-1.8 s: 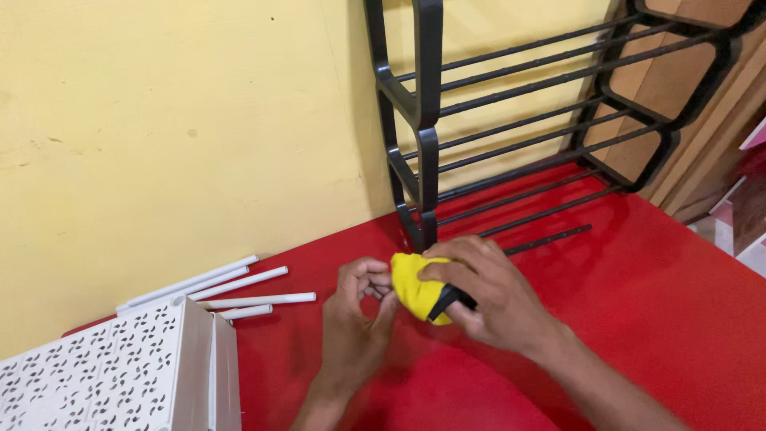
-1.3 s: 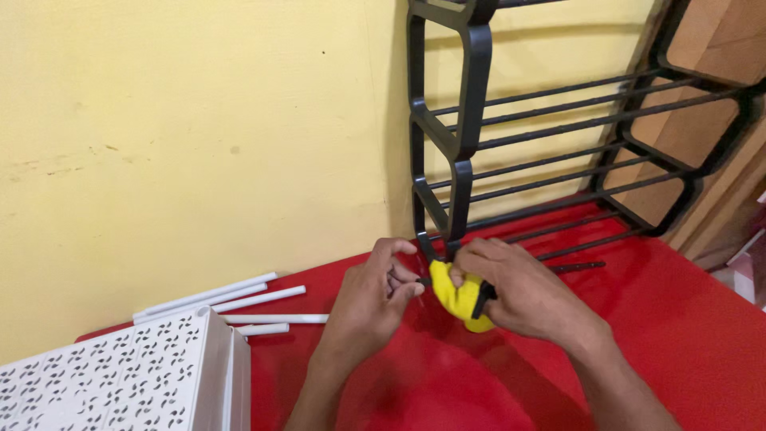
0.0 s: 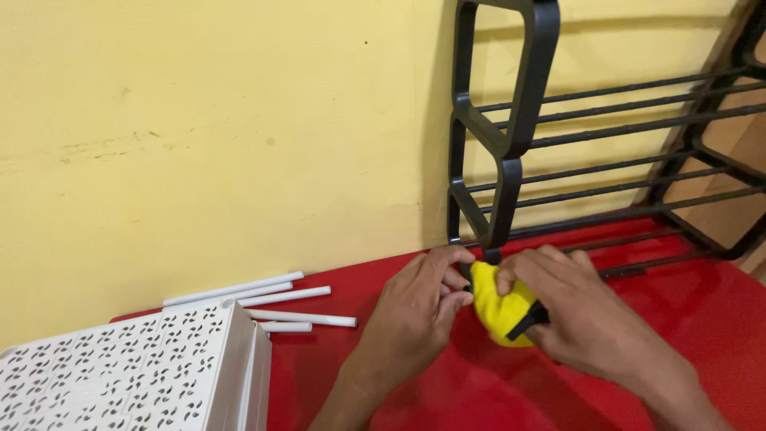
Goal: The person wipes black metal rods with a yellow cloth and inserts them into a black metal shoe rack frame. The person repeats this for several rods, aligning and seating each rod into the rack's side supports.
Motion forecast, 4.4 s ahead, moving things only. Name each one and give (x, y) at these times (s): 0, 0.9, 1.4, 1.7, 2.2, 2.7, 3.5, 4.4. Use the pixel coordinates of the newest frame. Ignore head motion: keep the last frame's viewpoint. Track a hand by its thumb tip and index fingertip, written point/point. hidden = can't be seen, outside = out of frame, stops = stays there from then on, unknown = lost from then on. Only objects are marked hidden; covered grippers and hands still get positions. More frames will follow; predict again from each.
black metal rod: (551, 279) (558, 284) (560, 275) (559, 275) (557, 273) (564, 286) (602, 273) (593, 287)
yellow cloth with black trim: (503, 304) (500, 295) (502, 301) (505, 306) (512, 299) (523, 298) (530, 308) (557, 305)
left hand: (464, 295)/(466, 257) (465, 284)/(455, 275) (463, 289)/(459, 273) (466, 294)/(464, 274) (465, 290)/(456, 278) (457, 295)/(454, 264) (466, 308)/(457, 322) (455, 303)/(472, 282)
right hand: (529, 335)/(503, 292) (530, 323)/(501, 282) (524, 314)/(498, 274) (528, 318)/(501, 274) (539, 325)/(509, 279) (547, 317)/(517, 278) (565, 318)/(529, 291) (579, 317)/(549, 280)

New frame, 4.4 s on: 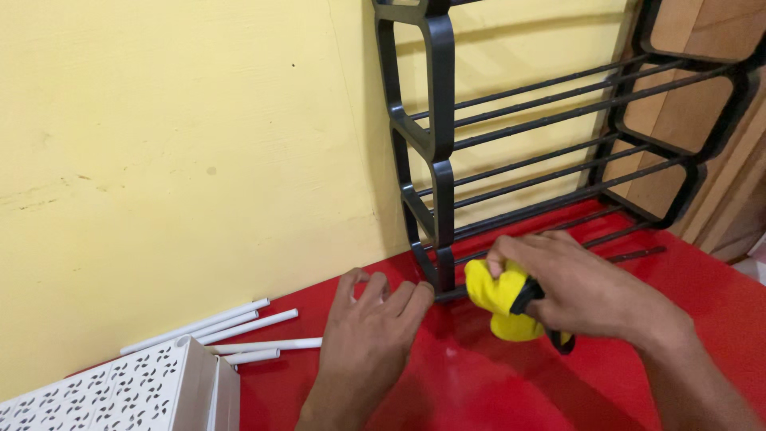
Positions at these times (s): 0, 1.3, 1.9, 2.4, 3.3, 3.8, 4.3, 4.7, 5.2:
black metal rod: (533, 277) (532, 250) (525, 253) (504, 259) (485, 276) (477, 271) (451, 282) (441, 281) (437, 283)
yellow cloth with black trim: (506, 298) (494, 277) (450, 300) (464, 286) (477, 289) (494, 277) (493, 272) (496, 264) (484, 269)
left hand: (408, 310)/(421, 288) (422, 313)/(416, 304) (405, 310)/(397, 307) (403, 304)/(395, 303) (419, 305)/(415, 290) (409, 300)/(404, 284) (428, 299)/(419, 284) (421, 297)/(408, 292) (408, 305)/(398, 299)
right hand: (528, 307)/(497, 275) (527, 292)/(487, 256) (492, 308)/(450, 285) (501, 304)/(461, 273) (502, 307)/(474, 265) (515, 294)/(489, 253) (517, 297)/(489, 254) (518, 285)/(489, 246) (514, 294)/(477, 253)

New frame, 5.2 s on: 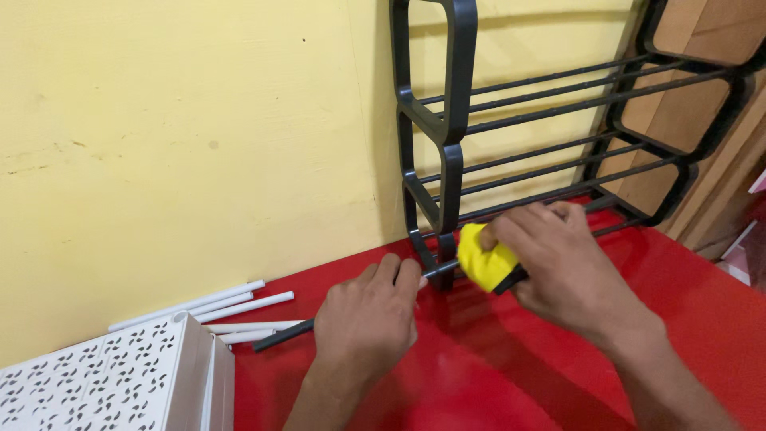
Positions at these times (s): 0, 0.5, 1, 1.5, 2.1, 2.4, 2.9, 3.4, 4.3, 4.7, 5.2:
black metal rod: (443, 269) (436, 276) (429, 270) (419, 281) (391, 280) (381, 287) (371, 288) (354, 288) (344, 293) (335, 296) (336, 302)
yellow cloth with black trim: (490, 257) (485, 265) (495, 260) (478, 278) (485, 276) (475, 277) (480, 269) (487, 282) (496, 271) (524, 257) (526, 255)
left hand: (414, 290)/(404, 284) (427, 292)/(395, 292) (426, 288)/(419, 262) (431, 288)/(423, 261) (417, 285)/(416, 269) (431, 288)/(427, 265) (396, 303)/(399, 281) (415, 286)/(405, 279) (427, 284)/(411, 266) (415, 284)/(394, 276) (418, 285)/(386, 289)
right hand: (519, 282)/(485, 241) (515, 283)/(481, 246) (524, 284)/(492, 243) (495, 299)/(474, 250) (503, 301)/(480, 250) (497, 300)/(469, 252) (505, 297)/(476, 250) (512, 303)/(480, 259) (518, 293)/(491, 248) (538, 278)/(517, 230) (539, 277)/(521, 227)

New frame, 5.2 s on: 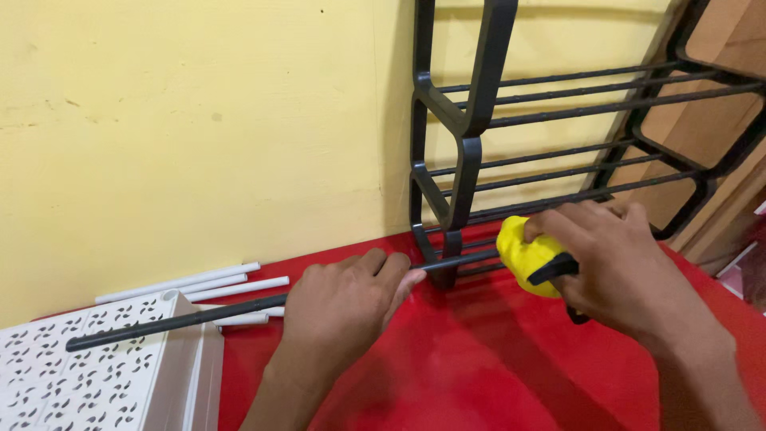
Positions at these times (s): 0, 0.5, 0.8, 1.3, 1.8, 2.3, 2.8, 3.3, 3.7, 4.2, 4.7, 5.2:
black metal rod: (333, 289) (334, 284) (331, 285) (318, 276) (255, 162) (604, 99) (578, 244) (532, 277) (513, 266) stops
yellow cloth with black trim: (533, 256) (533, 260) (521, 259) (511, 269) (441, 322) (446, 304) (489, 266) (466, 284) (480, 303) (472, 282) (458, 282) (455, 284)
left hand: (420, 278)/(386, 279) (419, 280)/(395, 273) (415, 273)/(390, 273) (403, 273)/(390, 267) (391, 275)/(399, 268) (441, 272)/(462, 236) (424, 269)/(435, 235) (417, 262)/(419, 247) (408, 247)/(407, 240) (421, 259)/(418, 257) (427, 259)/(423, 255) (426, 262)/(425, 264)
right hand: (543, 280)/(530, 227) (527, 283)/(525, 228) (538, 281)/(517, 230) (536, 291)/(504, 243) (445, 321)/(428, 262) (446, 266)/(453, 245) (513, 240)/(487, 236) (482, 266)/(458, 263) (488, 301)/(497, 259) (471, 305)/(467, 254) (466, 303)/(460, 262) (469, 305)/(461, 261)

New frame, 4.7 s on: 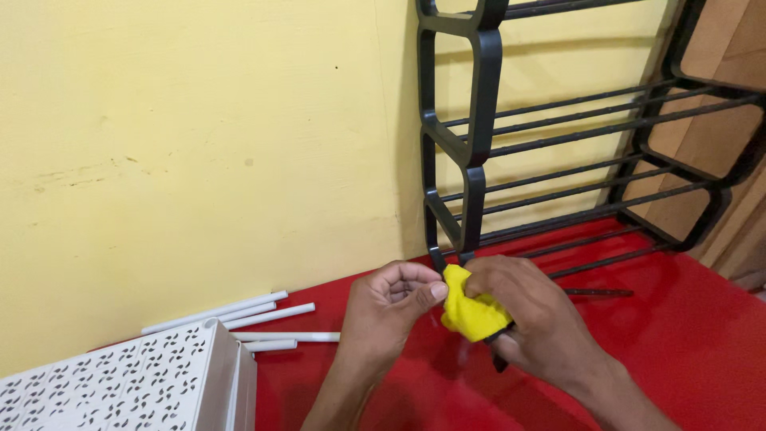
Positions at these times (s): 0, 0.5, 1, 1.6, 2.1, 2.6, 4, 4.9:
black metal rod: (533, 289) (532, 290) (510, 292) (512, 287) (519, 293) (527, 294) (515, 287) (523, 283)
yellow cloth with black trim: (474, 306) (472, 309) (486, 304) (477, 310) (478, 305) (477, 312) (493, 306) (496, 299)
left hand: (443, 286)/(439, 281) (442, 288)/(442, 289) (436, 290)/(434, 293) (446, 303)/(444, 297) (431, 289)/(423, 288) (441, 301)/(435, 292) (430, 301)/(418, 295) (438, 304)/(428, 305)
right hand: (483, 327)/(474, 287) (487, 328)/(475, 287) (497, 319)/(486, 276) (486, 328)/(476, 286) (487, 324)/(478, 284) (487, 323)/(476, 280) (500, 315)/(489, 272) (508, 310)/(491, 272)

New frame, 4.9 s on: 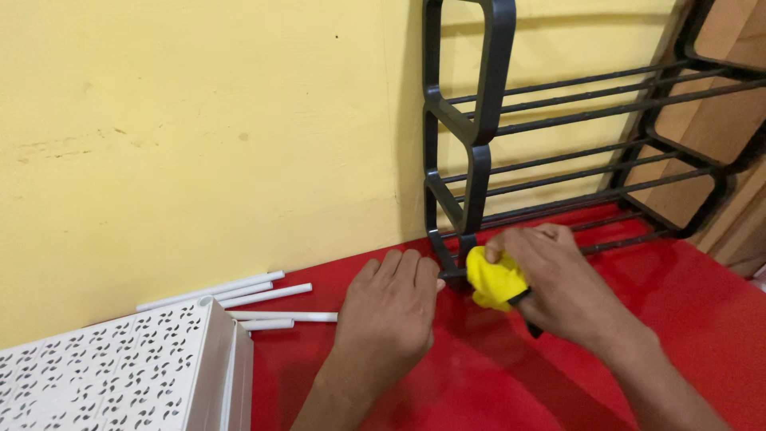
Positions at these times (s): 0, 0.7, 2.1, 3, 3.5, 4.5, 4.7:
black metal rod: (527, 262) (560, 239) (531, 259) (534, 258) (511, 267) (496, 268) (476, 266)
yellow cloth with black trim: (497, 279) (478, 286) (500, 278) (514, 272) (507, 273) (488, 285) (519, 269)
left hand: (439, 283)/(428, 284) (445, 283)/(432, 296) (425, 283)/(420, 286) (443, 289)/(422, 287) (432, 309)/(433, 280) (431, 294)/(418, 292) (409, 290)/(400, 284)
right hand: (508, 290)/(493, 251) (498, 294)/(481, 266) (500, 292)/(502, 255) (510, 283)/(508, 242) (516, 288)/(503, 247) (505, 293)/(489, 264) (524, 285)/(517, 244)

